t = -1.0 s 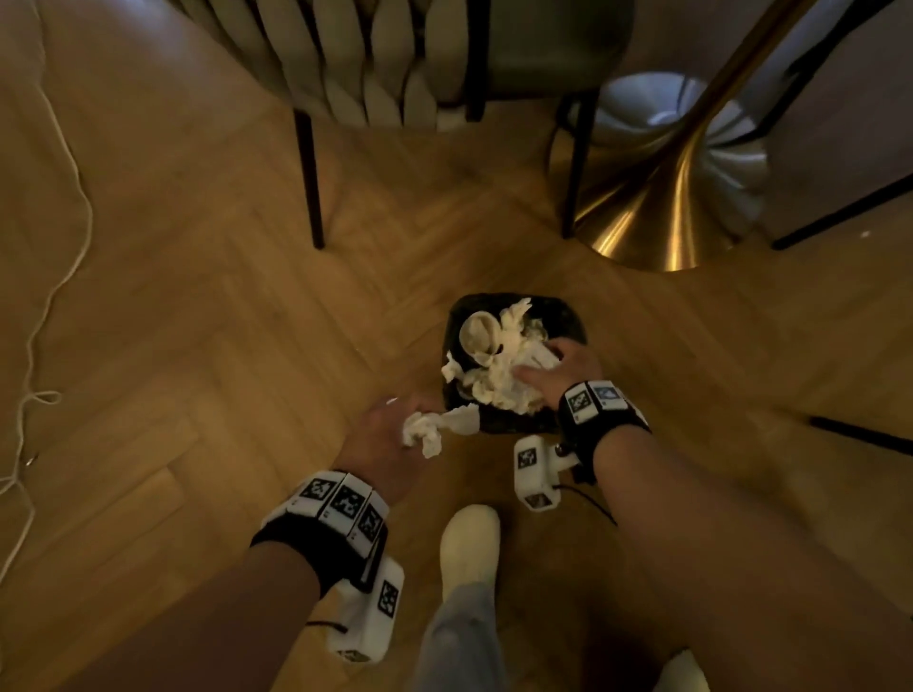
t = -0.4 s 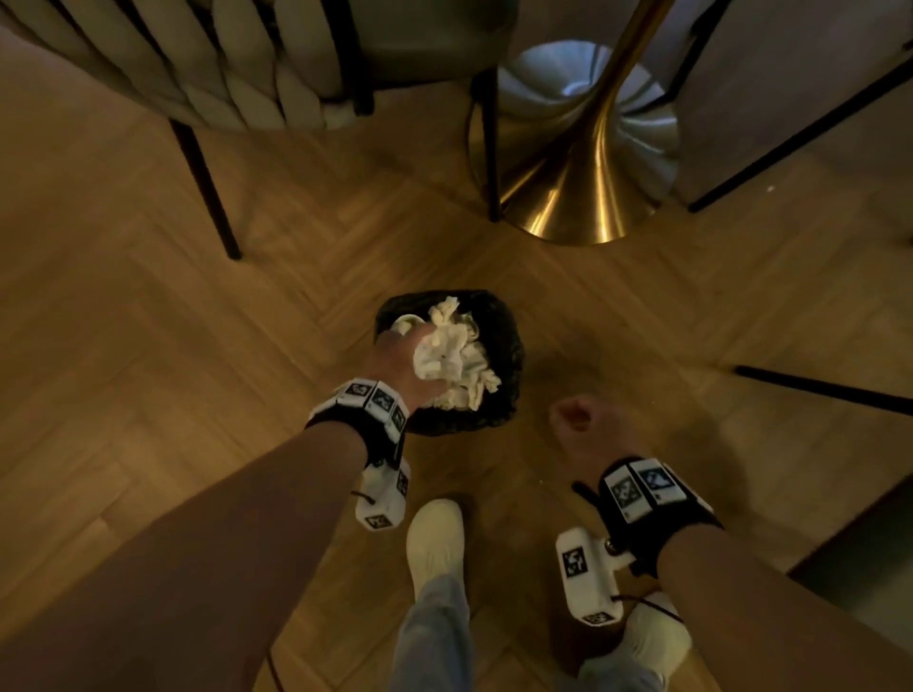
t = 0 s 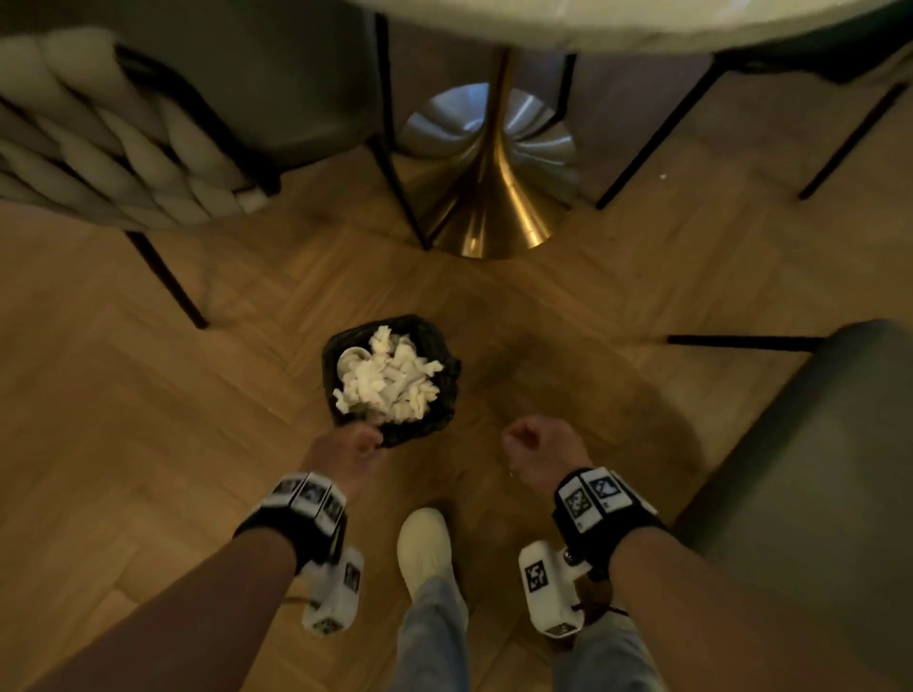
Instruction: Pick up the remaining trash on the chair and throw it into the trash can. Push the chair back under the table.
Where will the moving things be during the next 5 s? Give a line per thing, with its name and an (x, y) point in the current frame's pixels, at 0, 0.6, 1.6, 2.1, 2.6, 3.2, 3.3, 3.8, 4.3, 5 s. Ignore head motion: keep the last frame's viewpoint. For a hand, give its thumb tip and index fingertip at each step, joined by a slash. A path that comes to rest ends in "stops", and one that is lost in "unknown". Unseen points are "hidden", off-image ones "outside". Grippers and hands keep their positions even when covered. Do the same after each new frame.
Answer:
folded white paper wad: hidden outside outside outside outside (523, 426) (473, 398) (403, 356) hidden hidden
small twisted white tissue: hidden outside outside outside outside (398, 490) (378, 447) (348, 407) hidden hidden
left hand: (384, 451)/(381, 441) (856, 601)/(868, 596) outside outside outside (385, 483)/(374, 479) (364, 439)/(355, 433) (349, 418)/(341, 406) (317, 615)/(326, 591) outside
right hand: (505, 437)/(501, 439) outside outside outside outside (511, 431)/(501, 417) (457, 405)/(451, 392) (395, 377)/(411, 356) (480, 528)/(484, 505) outside

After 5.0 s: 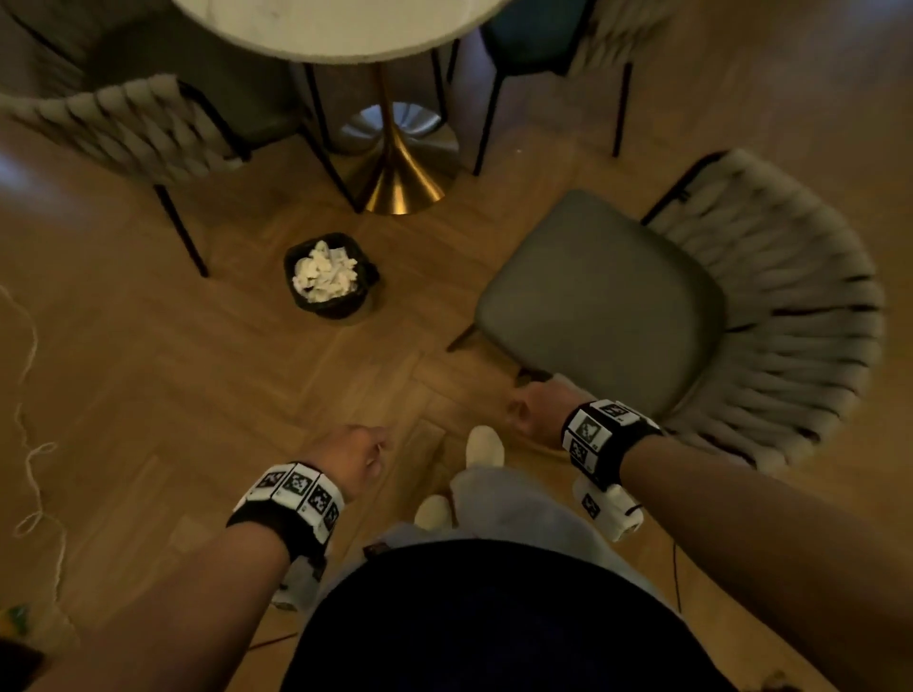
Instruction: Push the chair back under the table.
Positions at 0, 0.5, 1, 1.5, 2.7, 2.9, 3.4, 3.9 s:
gray chair with woven backrest: (671, 314) (671, 314) (671, 314) (759, 342) (644, 324) (612, 305) (547, 224) (494, 178)
left hand: (383, 459)/(392, 450) (515, 503)/(520, 490) (773, 509)/(738, 533) (857, 443)/(794, 434) (674, 445)/(610, 437) (632, 423)/(573, 413) (563, 332)/(509, 333) (504, 279)/(465, 275)
right hand: (508, 419)/(509, 410) (669, 503)/(668, 483) (853, 425)/(858, 436) (879, 389)/(843, 360) (728, 421)/(728, 391) (691, 403)/(693, 374) (621, 315)/(632, 298) (561, 260)/(573, 246)

